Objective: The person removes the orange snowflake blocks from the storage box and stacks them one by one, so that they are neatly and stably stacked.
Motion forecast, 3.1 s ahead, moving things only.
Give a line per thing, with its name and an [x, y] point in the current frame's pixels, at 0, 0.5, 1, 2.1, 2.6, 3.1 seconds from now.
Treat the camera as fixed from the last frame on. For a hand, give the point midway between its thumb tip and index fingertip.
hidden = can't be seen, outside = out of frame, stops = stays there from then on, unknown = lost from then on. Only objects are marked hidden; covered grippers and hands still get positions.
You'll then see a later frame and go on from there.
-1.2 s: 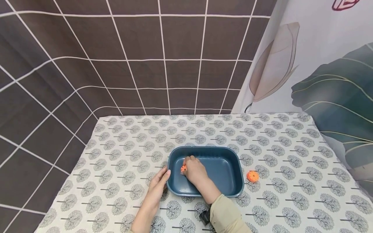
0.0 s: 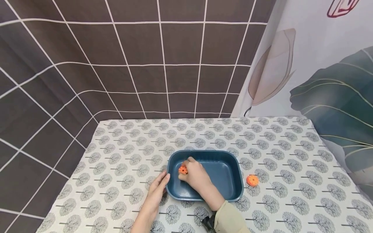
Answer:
orange snowflake block: [183, 170] [193, 169] [217, 166] [252, 171] [257, 178] [255, 180]
right hand: [184, 172] [193, 171] [216, 166] [255, 173] [258, 179] [257, 181]

